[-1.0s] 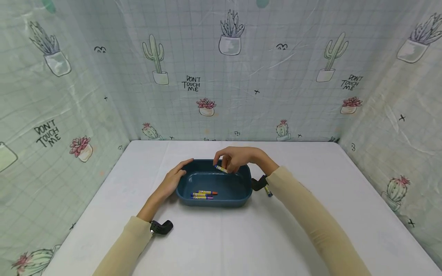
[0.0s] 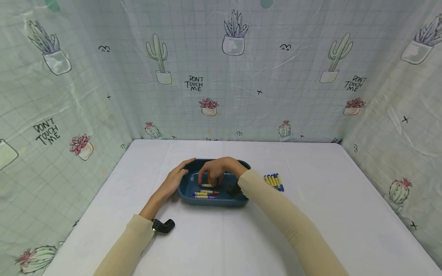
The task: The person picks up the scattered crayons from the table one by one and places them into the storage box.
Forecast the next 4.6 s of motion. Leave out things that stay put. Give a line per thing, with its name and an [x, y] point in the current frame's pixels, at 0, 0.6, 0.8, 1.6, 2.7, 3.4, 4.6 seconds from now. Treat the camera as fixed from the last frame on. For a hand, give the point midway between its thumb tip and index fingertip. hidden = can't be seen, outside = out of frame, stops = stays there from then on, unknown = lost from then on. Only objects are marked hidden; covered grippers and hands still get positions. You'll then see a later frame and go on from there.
right hand: [203, 185] [202, 188] [202, 189] [213, 171] [270, 166] [275, 176] [277, 181]

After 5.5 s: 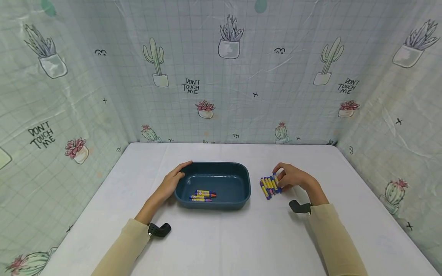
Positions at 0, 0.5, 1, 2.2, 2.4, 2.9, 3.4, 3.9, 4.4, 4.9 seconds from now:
yellow-wrapped dark blue crayon: [277, 182] [277, 179] [275, 176] [258, 166] [253, 165] [235, 163] [227, 166] [217, 174] [210, 183] [208, 186]
right hand: [275, 180] [274, 176] [272, 173] [255, 165] [248, 164] [233, 163] [223, 165] [213, 174] [206, 183] [203, 186]

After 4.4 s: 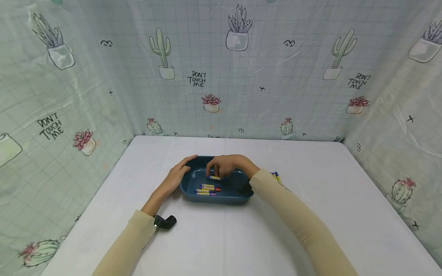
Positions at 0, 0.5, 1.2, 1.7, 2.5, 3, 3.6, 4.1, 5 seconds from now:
right hand: [211, 178] [209, 181] [209, 183] [210, 180] [242, 166] [269, 170] [279, 172] [280, 175] [278, 178]

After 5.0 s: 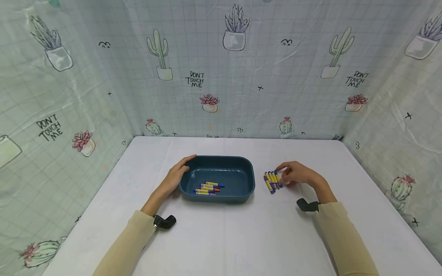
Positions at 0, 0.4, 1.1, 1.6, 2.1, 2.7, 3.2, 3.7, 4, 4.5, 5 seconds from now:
yellow-wrapped blue crayon: [278, 179] [278, 179] [278, 178] [279, 177] [279, 176] [278, 175] [278, 171] [273, 167] [265, 162] [245, 155] [230, 158]
right hand: [277, 177] [276, 177] [276, 175] [276, 174] [277, 173] [277, 171] [276, 168] [271, 164] [263, 160] [242, 153] [227, 157]

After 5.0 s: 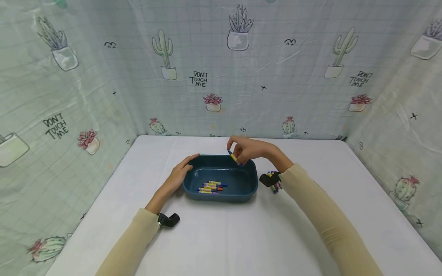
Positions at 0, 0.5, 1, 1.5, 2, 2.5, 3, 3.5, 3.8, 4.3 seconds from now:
yellow-wrapped blue crayon: [233, 157] [223, 165] [218, 171] [217, 172] [214, 179] stops
right hand: [230, 157] [219, 164] [215, 171] [214, 174] [213, 179] [214, 180] [216, 177] [234, 168] [250, 163] [274, 169]

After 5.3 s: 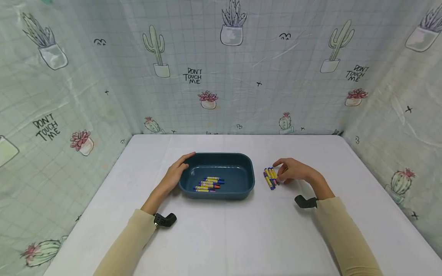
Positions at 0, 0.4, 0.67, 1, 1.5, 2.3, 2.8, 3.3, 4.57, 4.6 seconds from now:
yellow-wrapped crayon: [276, 176] [275, 176] [275, 174] [275, 174] [274, 174] [275, 172] [276, 170] [274, 167] [242, 154] [241, 154]
right hand: [274, 174] [274, 175] [274, 174] [274, 174] [273, 173] [273, 170] [273, 168] [272, 165] [239, 154] [238, 154]

